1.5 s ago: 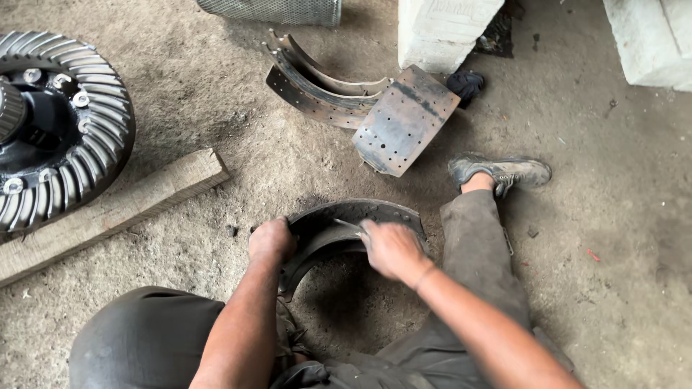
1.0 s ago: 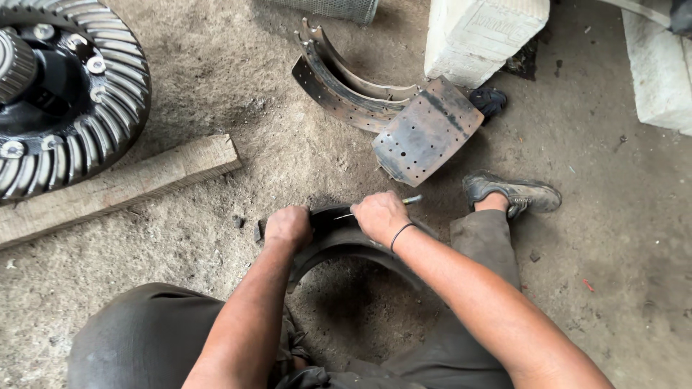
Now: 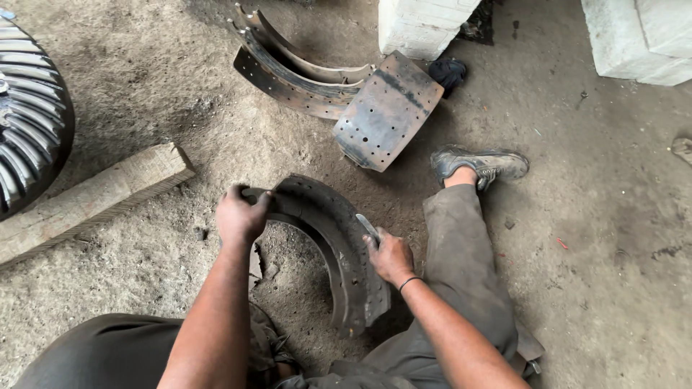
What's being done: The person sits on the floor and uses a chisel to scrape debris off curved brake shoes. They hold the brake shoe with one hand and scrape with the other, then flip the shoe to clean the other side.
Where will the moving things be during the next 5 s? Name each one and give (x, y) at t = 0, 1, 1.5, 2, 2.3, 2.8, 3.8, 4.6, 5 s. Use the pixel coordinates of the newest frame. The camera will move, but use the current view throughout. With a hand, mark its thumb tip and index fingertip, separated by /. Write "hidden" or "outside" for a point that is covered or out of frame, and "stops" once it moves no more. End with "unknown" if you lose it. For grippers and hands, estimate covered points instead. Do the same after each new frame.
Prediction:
thin metal chisel: (374, 234) (378, 208) (407, 253) (397, 232) (403, 247) (412, 262) (403, 261) (382, 217) (377, 204)
right hand: (366, 237)/(374, 236) (365, 208)/(365, 206) (392, 254)/(394, 257) (381, 235)/(385, 238) (385, 252)/(388, 254) (397, 266)/(400, 266) (387, 260)/(390, 263) (366, 217)/(370, 222) (364, 210)/(368, 214)

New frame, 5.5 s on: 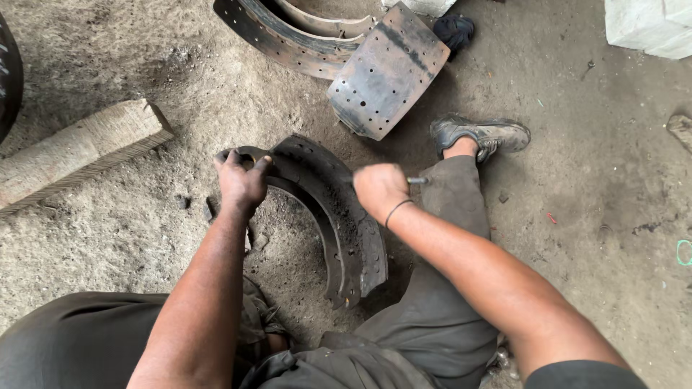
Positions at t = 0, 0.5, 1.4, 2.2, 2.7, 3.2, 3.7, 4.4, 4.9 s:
thin metal chisel: (384, 179) (383, 187) (384, 173) (394, 194) (392, 197) (395, 206) (398, 216) (406, 202) (388, 202)
right hand: (370, 180)/(372, 183) (368, 181)/(371, 187) (369, 174)/(372, 177) (377, 191)/(379, 196) (376, 202)/(378, 207) (381, 208)/(383, 212) (379, 210)/(379, 212) (385, 206)/(386, 207) (379, 203)/(380, 206)

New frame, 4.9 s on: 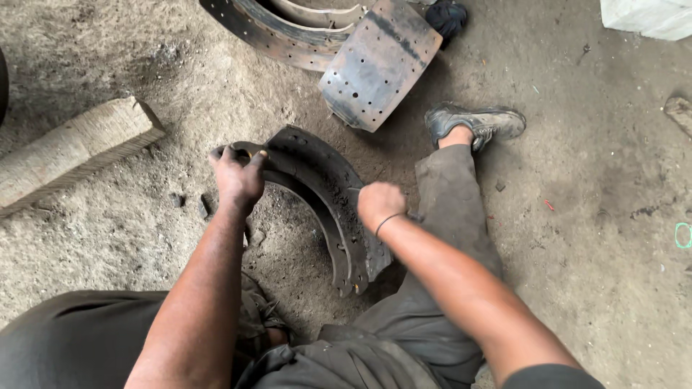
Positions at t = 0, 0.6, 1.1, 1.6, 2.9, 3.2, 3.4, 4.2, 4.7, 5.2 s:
thin metal chisel: (383, 197) (395, 199) (391, 209) (375, 197) (361, 164) (368, 183) (377, 184) (364, 173) (389, 206) (385, 216)
right hand: (373, 198)/(374, 201) (375, 202)/(377, 205) (373, 199)/(375, 204) (373, 206)/(374, 203) (353, 169)/(355, 175) (355, 181)/(357, 185) (357, 177)/(359, 181) (355, 176)/(357, 179) (376, 205)/(377, 207) (383, 233)/(383, 222)

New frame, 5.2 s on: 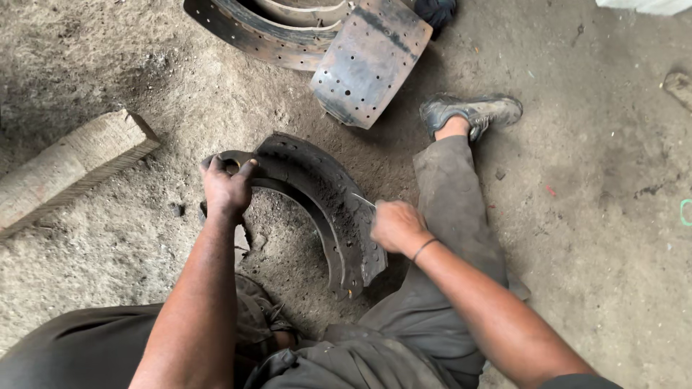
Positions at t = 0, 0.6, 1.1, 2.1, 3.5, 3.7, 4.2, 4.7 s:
dark curved brake shoe: (330, 190) (326, 183) (328, 184) (318, 187) (318, 188) (316, 190) (317, 188) (309, 181)
thin metal chisel: (384, 213) (298, 191) (297, 187) (338, 175) (339, 171) (329, 163) (342, 183) (331, 174)
left hand: (255, 165)/(223, 158) (237, 156)/(224, 160) (237, 160)/(226, 161) stops
right hand: (382, 230)/(382, 219) (296, 197)/(290, 174) (288, 187)/(297, 185) (329, 176)/(313, 157) (325, 169)/(310, 158) (320, 164)/(302, 152) (334, 182)/(315, 169) (325, 178)/(314, 169)

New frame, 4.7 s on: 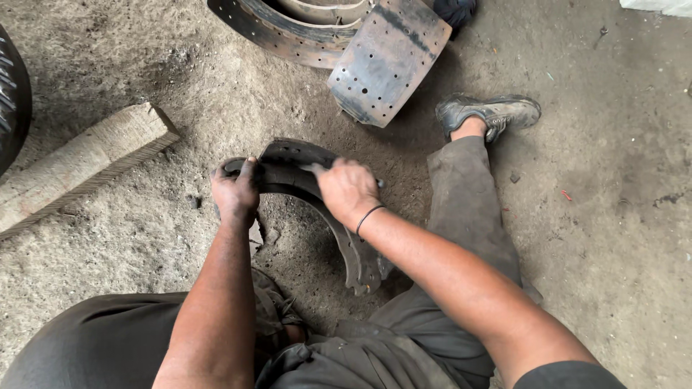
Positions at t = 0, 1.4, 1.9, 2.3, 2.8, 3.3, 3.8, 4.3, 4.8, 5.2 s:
dark curved brake shoe: (320, 182) (330, 189) stops
thin metal chisel: (342, 175) (364, 183) (361, 183) (363, 183) (360, 182) (370, 191) (366, 186) (374, 190) (379, 194) (382, 188)
right hand: (336, 180)/(325, 170) (349, 184)/(351, 185) (347, 181)/(352, 183) (354, 184)/(348, 178) (351, 184)/(339, 173) (353, 185)/(352, 187) (351, 185)/(354, 185) (372, 193)/(353, 169) (367, 194)/(349, 176) (371, 193)/(350, 175)

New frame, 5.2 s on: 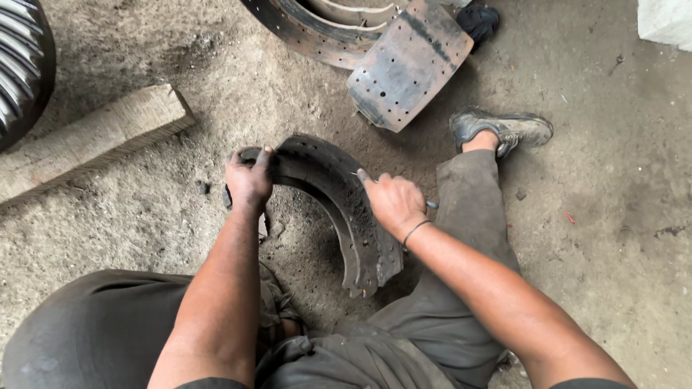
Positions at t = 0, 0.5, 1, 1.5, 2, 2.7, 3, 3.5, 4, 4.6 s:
thin metal chisel: (394, 189) (409, 205) (408, 201) (396, 204) (385, 207) (386, 208) (397, 199) (393, 199) (391, 202) (397, 196)
right hand: (382, 193)/(363, 173) (391, 205)/(376, 185) (388, 201)/(379, 188) (382, 199)/(372, 181) (367, 190)/(371, 186) (366, 191)/(378, 199) (378, 190)/(378, 184) (378, 192)/(370, 177) (371, 191)/(371, 185) (385, 200)/(368, 182)

